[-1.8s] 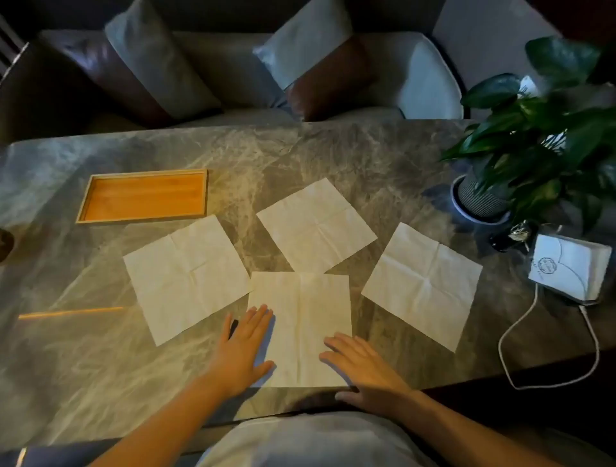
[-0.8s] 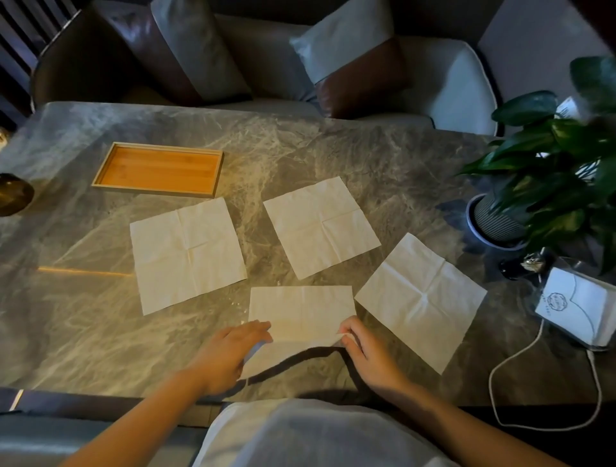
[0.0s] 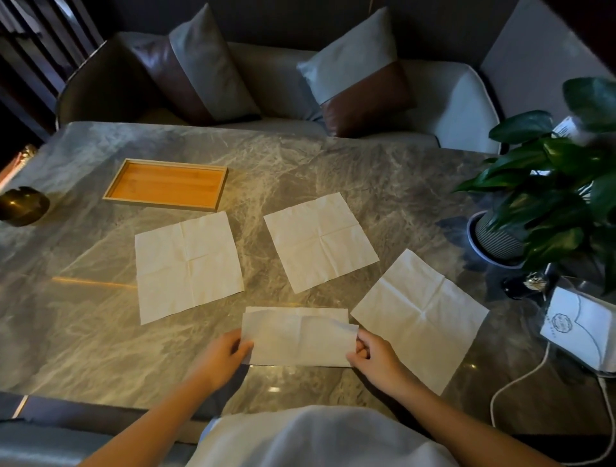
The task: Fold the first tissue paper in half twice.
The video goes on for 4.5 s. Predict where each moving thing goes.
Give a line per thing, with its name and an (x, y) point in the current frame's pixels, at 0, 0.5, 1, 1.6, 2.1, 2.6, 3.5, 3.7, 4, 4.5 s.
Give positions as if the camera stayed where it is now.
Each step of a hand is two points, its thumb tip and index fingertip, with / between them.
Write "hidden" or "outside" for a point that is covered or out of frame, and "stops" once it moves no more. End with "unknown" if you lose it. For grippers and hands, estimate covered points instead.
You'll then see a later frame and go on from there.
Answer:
white tissue paper: (299, 337) (298, 339) (294, 339) (293, 318) (290, 315) (290, 320) (301, 327) stops
left hand: (250, 341)/(255, 346) (243, 344)/(241, 330) (257, 358)/(258, 338) (273, 359)/(281, 329) (280, 358)/(286, 321) (270, 339)/(277, 332) (274, 339)/(273, 351) (271, 336)/(271, 349) (271, 337)/(271, 346) (289, 346)/(292, 316)
right hand: (348, 354)/(347, 340) (349, 341)/(355, 316) (335, 361)/(321, 323) (320, 367)/(314, 346) (316, 344)/(318, 342) (316, 374)/(309, 328) (323, 338)/(329, 343) (320, 339)/(327, 338) (321, 342)/(327, 335) (308, 339)/(307, 307)

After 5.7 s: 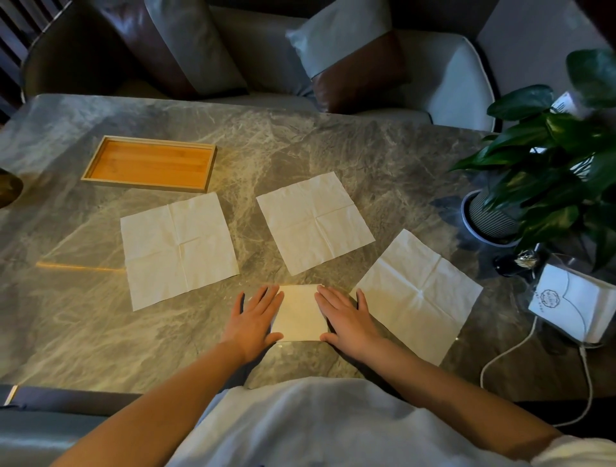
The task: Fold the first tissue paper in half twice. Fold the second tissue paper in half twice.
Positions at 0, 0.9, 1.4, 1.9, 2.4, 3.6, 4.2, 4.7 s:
white tissue paper: (299, 313) (291, 312) (268, 306) stops
white tissue paper: (178, 249) (178, 249) (174, 247) (169, 257) (179, 283) (192, 290) (193, 292) (187, 292)
left hand: (284, 329)/(280, 288) (280, 331)/(274, 288) (203, 311)/(202, 278) (153, 308)/(155, 283) (125, 343)/(141, 314) (134, 309)/(126, 321) (133, 309)/(128, 319) (146, 304)/(135, 280)
right hand: (321, 331)/(318, 287) (322, 333)/(318, 289) (272, 299)/(270, 273) (224, 298)/(217, 270) (225, 308)/(219, 306) (240, 298)/(242, 278) (243, 304)/(244, 271) (213, 295)/(214, 270)

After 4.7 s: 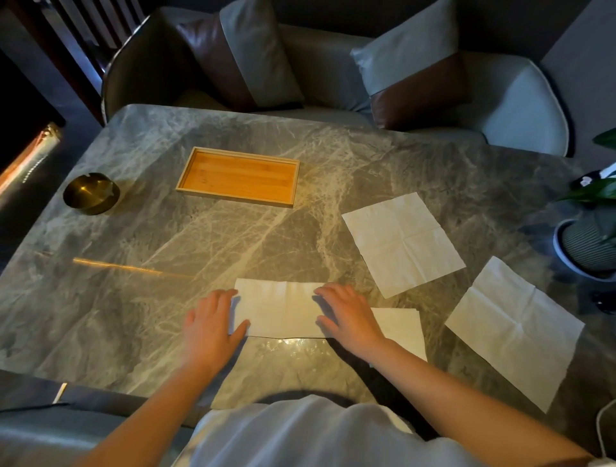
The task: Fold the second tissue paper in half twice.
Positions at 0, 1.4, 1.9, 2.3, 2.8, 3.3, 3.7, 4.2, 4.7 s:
white tissue paper: (284, 309) (293, 306) (292, 304) (289, 300) (299, 311) (299, 308) (298, 312) (298, 313) (294, 315)
left hand: (248, 320)/(236, 294) (268, 320)/(276, 296) (262, 326)/(275, 303) (267, 323)/(273, 325) (269, 327)/(267, 334) (269, 323)/(272, 326) (267, 332)/(270, 333) (281, 328)/(286, 307) (272, 330)/(271, 298)
right hand: (315, 314)/(314, 289) (313, 352)/(304, 339) (313, 327)/(311, 326) (310, 329)/(312, 318) (322, 327)/(323, 327) (323, 324)/(324, 304) (323, 324)/(325, 306) (315, 322)/(315, 298) (316, 332)/(309, 294)

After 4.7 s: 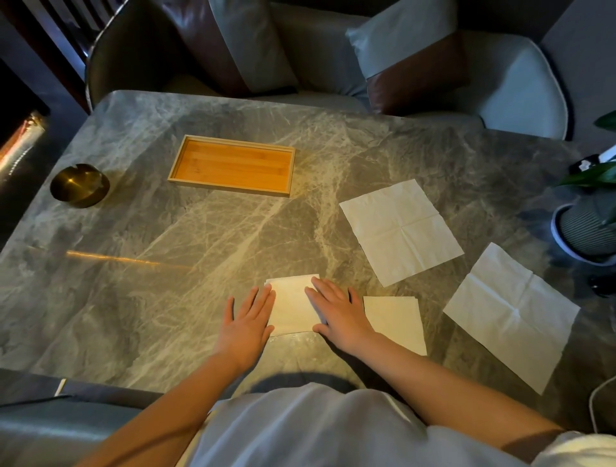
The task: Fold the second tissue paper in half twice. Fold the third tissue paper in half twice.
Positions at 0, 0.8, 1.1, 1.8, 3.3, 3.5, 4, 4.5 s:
white tissue paper: (293, 305) (297, 308) (296, 308) (301, 308) (394, 325) stops
left hand: (271, 321)/(270, 289) (283, 319)/(274, 324) (283, 326)/(273, 337) (273, 317)/(280, 304) (361, 330)/(360, 311) (366, 328)/(355, 308) (369, 327)/(362, 310) (344, 326)/(327, 297)
right hand: (315, 321)/(308, 284) (315, 328)/(311, 289) (315, 327)/(310, 289) (309, 320)/(322, 285) (425, 328)/(419, 308) (424, 330)/(419, 314) (425, 330)/(419, 320) (374, 281)/(376, 262)

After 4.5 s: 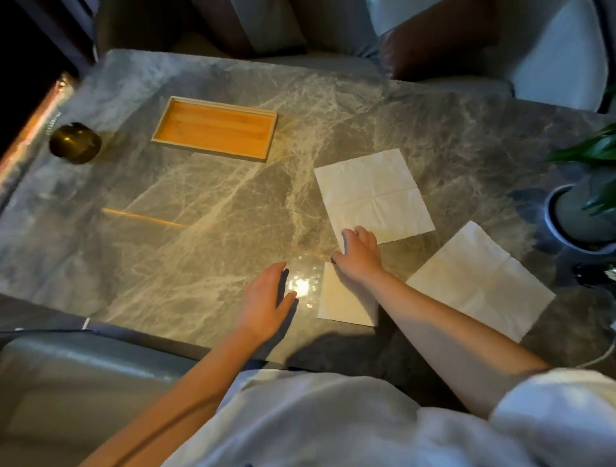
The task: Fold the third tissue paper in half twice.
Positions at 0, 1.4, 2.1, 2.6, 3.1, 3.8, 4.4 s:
white tissue paper: (373, 197) (242, 243) (243, 251) (244, 254) (246, 254) (251, 247) (249, 248)
left hand: (293, 289)/(283, 261) (210, 276)/(212, 275) (188, 266)/(181, 271) (219, 264)/(226, 240) (198, 272)/(198, 245) (213, 267)/(230, 246) (221, 268)/(233, 245)
right hand: (336, 251)/(343, 233) (265, 247)/(265, 247) (281, 262)/(284, 247) (250, 261)/(254, 230) (273, 265)/(275, 235) (260, 291)/(256, 275) (255, 271)/(253, 267)

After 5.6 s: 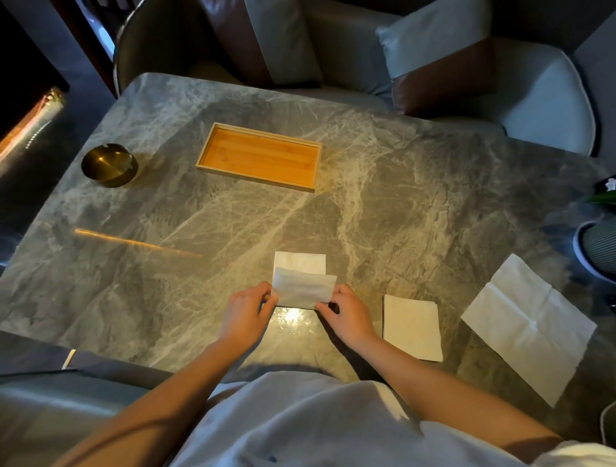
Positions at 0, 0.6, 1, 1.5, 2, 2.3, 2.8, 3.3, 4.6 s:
white tissue paper: (301, 281) (297, 287) (298, 289) (296, 290) (296, 291) (295, 297) (311, 283) (402, 321) (410, 327)
left hand: (272, 294)/(267, 307) (268, 292)/(265, 302) (272, 293)/(267, 294) (287, 301)/(281, 270) (276, 302)/(268, 269) (291, 303)/(282, 284) (299, 290)/(309, 288) (377, 329)/(382, 328) (389, 339)/(381, 317)
right hand: (315, 303)/(317, 299) (319, 301)/(328, 313) (320, 302)/(327, 310) (308, 303)/(308, 271) (317, 306)/(321, 271) (317, 313)/(323, 272) (336, 289)/(333, 278) (422, 331)/(424, 321) (436, 342)/(435, 337)

